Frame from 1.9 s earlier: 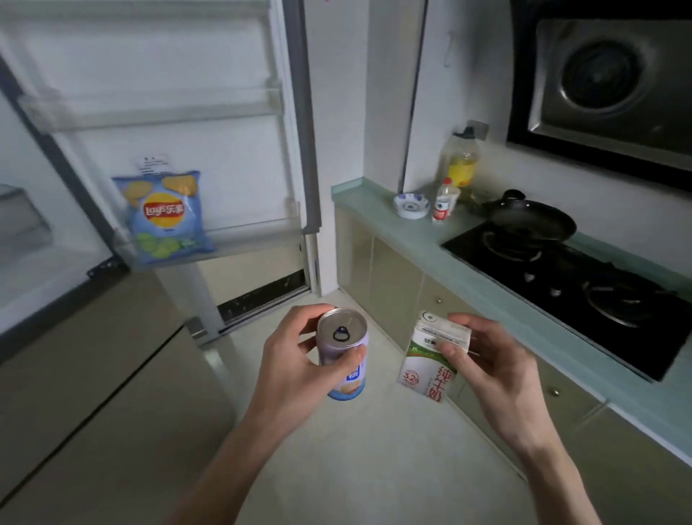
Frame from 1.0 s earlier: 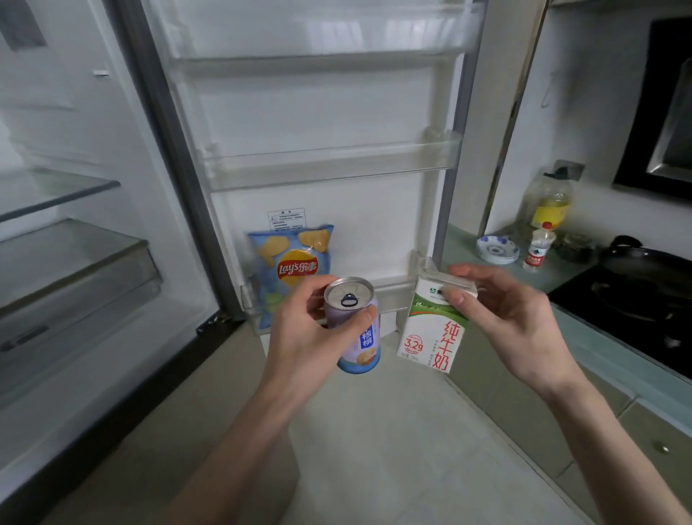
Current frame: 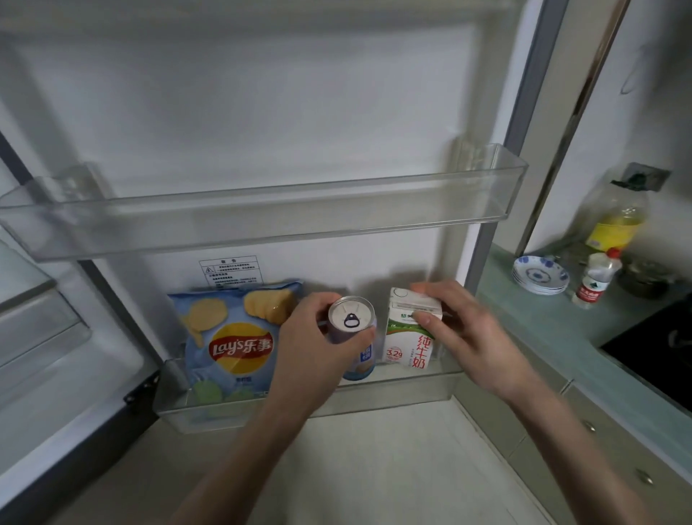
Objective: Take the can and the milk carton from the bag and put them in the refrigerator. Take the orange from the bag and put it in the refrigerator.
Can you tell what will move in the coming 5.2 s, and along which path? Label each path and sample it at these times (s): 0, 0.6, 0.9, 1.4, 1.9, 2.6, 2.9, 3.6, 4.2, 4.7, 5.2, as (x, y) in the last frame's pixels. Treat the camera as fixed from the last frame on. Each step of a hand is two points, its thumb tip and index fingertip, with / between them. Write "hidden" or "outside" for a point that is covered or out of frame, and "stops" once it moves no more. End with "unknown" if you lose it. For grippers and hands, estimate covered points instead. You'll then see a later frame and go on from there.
white and green milk carton: (411, 329) (403, 338) (407, 339) (407, 347) (407, 347) hidden hidden hidden hidden hidden hidden
left hand: (371, 330)/(346, 302) (371, 341)/(348, 315) (371, 338)/(348, 312) (365, 336)/(348, 302) (421, 374)/(409, 325) unknown
right hand: (421, 314)/(410, 293) (406, 330)/(394, 310) (410, 333)/(397, 308) (399, 338)/(405, 295) (501, 416)/(559, 373) unknown

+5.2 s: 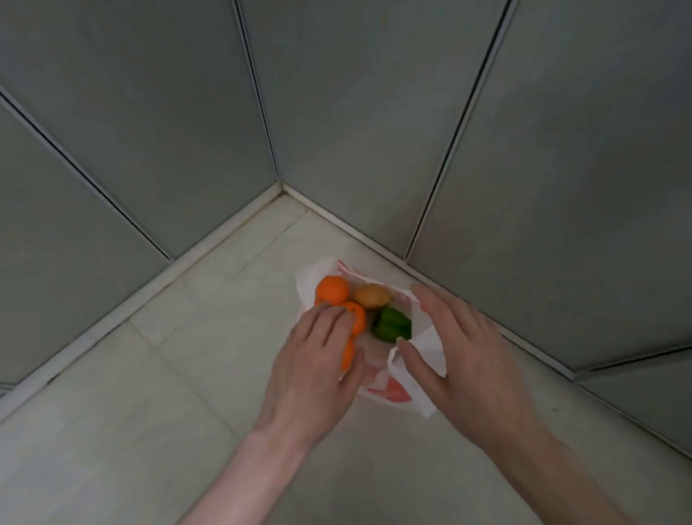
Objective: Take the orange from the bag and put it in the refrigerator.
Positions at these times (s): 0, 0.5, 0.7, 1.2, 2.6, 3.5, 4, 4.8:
orange: (347, 355) (347, 355) (345, 357) (351, 356) (357, 368) hidden hidden hidden
orange: (354, 317) (354, 317) (354, 317) (347, 320) (376, 341) hidden hidden hidden
left hand: (362, 352)/(355, 319) (341, 336)/(334, 325) (340, 339)/(333, 321) (339, 357)/(336, 337) (347, 371)/(350, 339) unknown
right hand: (403, 342)/(413, 292) (364, 336)/(359, 315) (358, 330)/(356, 311) (358, 333)/(354, 311) (378, 367)/(380, 332) unknown

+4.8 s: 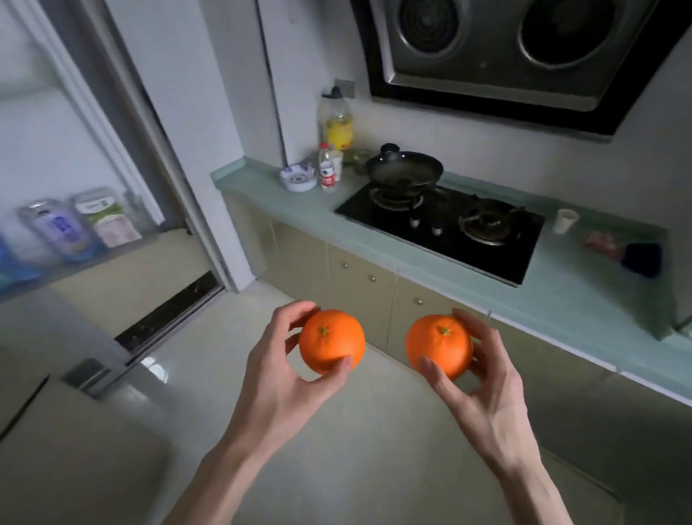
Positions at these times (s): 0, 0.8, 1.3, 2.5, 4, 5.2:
orange: (332, 342) outside outside outside outside hidden
orange: (439, 346) outside outside outside outside hidden
left hand: (346, 367)/(321, 310) outside outside outside (4, 283)/(5, 248) outside
right hand: (426, 368)/(449, 318) outside outside outside (66, 292)/(111, 242) outside

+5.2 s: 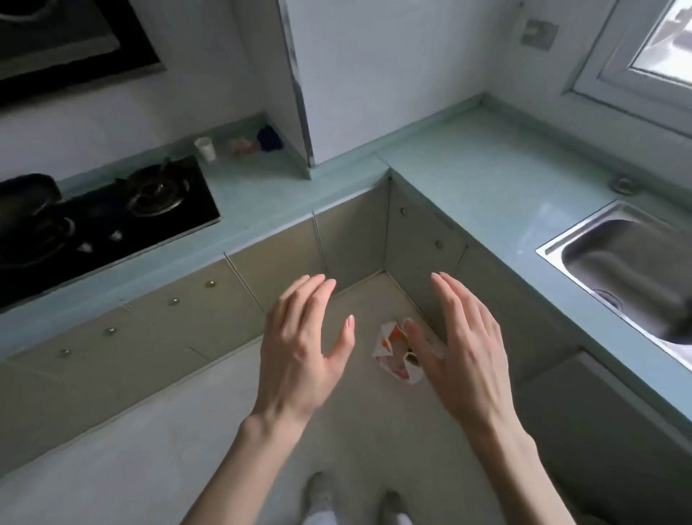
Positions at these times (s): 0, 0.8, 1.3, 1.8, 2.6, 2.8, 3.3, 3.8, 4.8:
white plastic bag with red print: (398, 352) (398, 352) (398, 352) (399, 347) (404, 342) (403, 339) (402, 338) (401, 332) (395, 338)
left hand: (343, 314)/(328, 283) (375, 294)/(374, 278) (388, 341)/(388, 329) (395, 348)/(395, 347) (377, 334)/(380, 322) (380, 328)/(390, 310) (381, 333)/(390, 319) (381, 331)/(386, 321) (380, 331)/(378, 328)
right hand: (414, 321)/(439, 280) (408, 312)/(423, 292) (403, 345)/(415, 331) (398, 348)/(402, 336) (417, 361)/(426, 337) (413, 350)/(428, 330) (406, 334)/(409, 320) (406, 323)/(409, 304) (393, 330)/(393, 321)

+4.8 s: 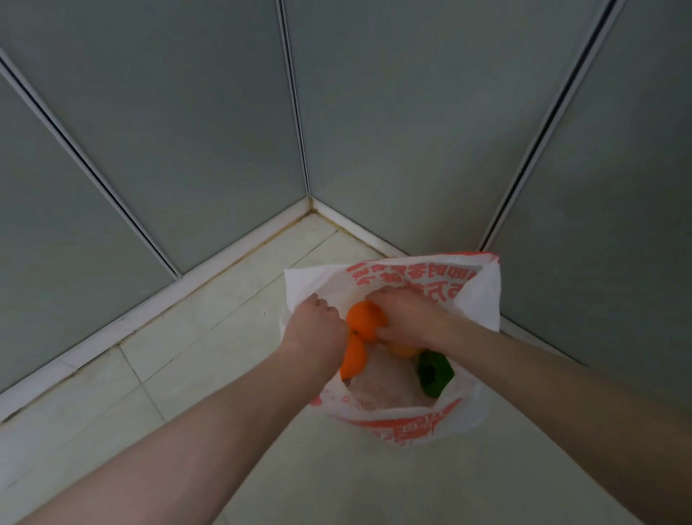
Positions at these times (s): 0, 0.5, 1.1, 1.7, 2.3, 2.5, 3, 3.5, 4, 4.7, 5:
orange: (353, 355) (366, 363) (384, 384) (454, 412) hidden hidden hidden hidden hidden hidden hidden
orange: (365, 320) (363, 316) (388, 323) (558, 310) hidden hidden hidden hidden hidden hidden hidden
left hand: (334, 340)/(326, 332) (352, 361)/(357, 335) (362, 366)/(364, 343) (509, 499)/(400, 346) unknown
right hand: (371, 326)/(366, 303) (376, 326)/(373, 312) (372, 338)/(380, 311) (526, 366)/(524, 251) unknown

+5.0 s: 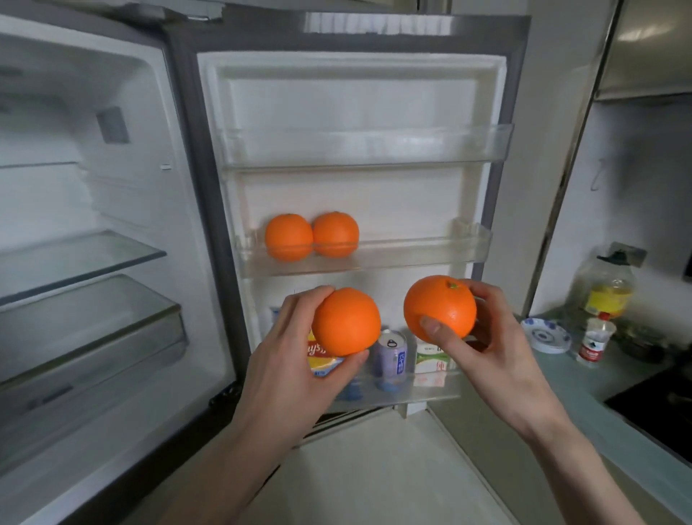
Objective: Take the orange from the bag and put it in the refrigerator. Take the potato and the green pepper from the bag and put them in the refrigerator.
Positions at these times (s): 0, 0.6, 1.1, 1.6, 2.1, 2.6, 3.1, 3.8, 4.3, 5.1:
orange: (346, 322) (374, 210) (386, 218) (385, 226) (384, 232) (380, 237) (380, 237) (380, 237) hidden hidden
orange: (440, 310) (438, 201) (429, 219) (424, 232) (424, 232) (424, 233) (424, 233) (424, 233) hidden hidden
left hand: (364, 360)/(339, 296) (393, 236)/(374, 181) (405, 232)/(386, 190) (402, 226)/(386, 193) (394, 228)/(389, 211) (393, 222)/(384, 199) (373, 272)/(363, 244) (607, 502)/(587, 435) unknown
right hand: (432, 330)/(454, 286) (438, 206)/(447, 174) (419, 226)/(431, 198) (417, 231)/(420, 209) (419, 225)/(421, 206) (427, 219)/(429, 190) (437, 277)/(448, 239) outside unknown

